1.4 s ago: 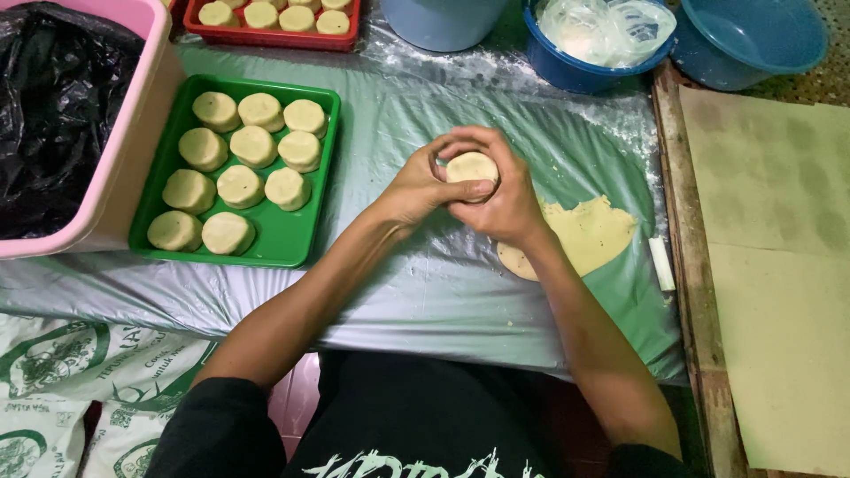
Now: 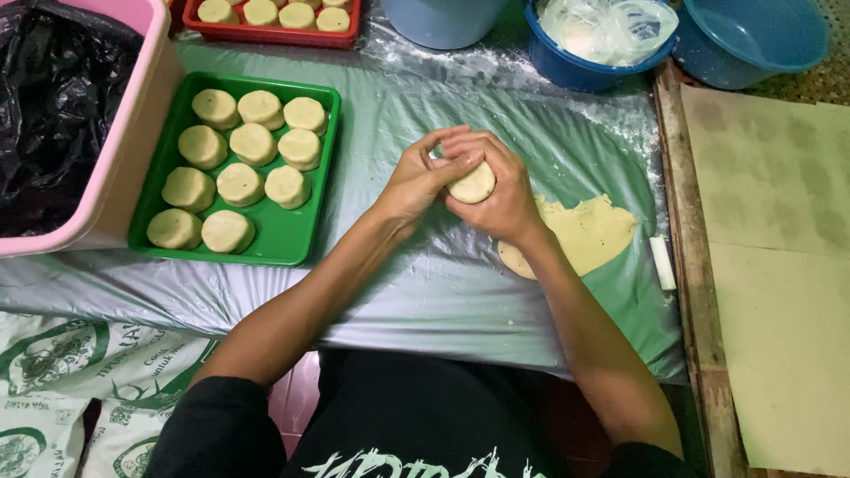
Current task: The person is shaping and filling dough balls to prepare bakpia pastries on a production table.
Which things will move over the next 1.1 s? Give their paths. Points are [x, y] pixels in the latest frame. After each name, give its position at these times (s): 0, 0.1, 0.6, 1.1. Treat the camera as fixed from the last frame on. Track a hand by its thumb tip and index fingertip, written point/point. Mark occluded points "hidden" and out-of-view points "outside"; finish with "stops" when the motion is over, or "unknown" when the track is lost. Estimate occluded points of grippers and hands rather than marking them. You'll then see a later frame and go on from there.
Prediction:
left hand: [473, 156]/[464, 126] [475, 159]/[463, 125] [472, 154]/[456, 127] [482, 166]/[469, 143]

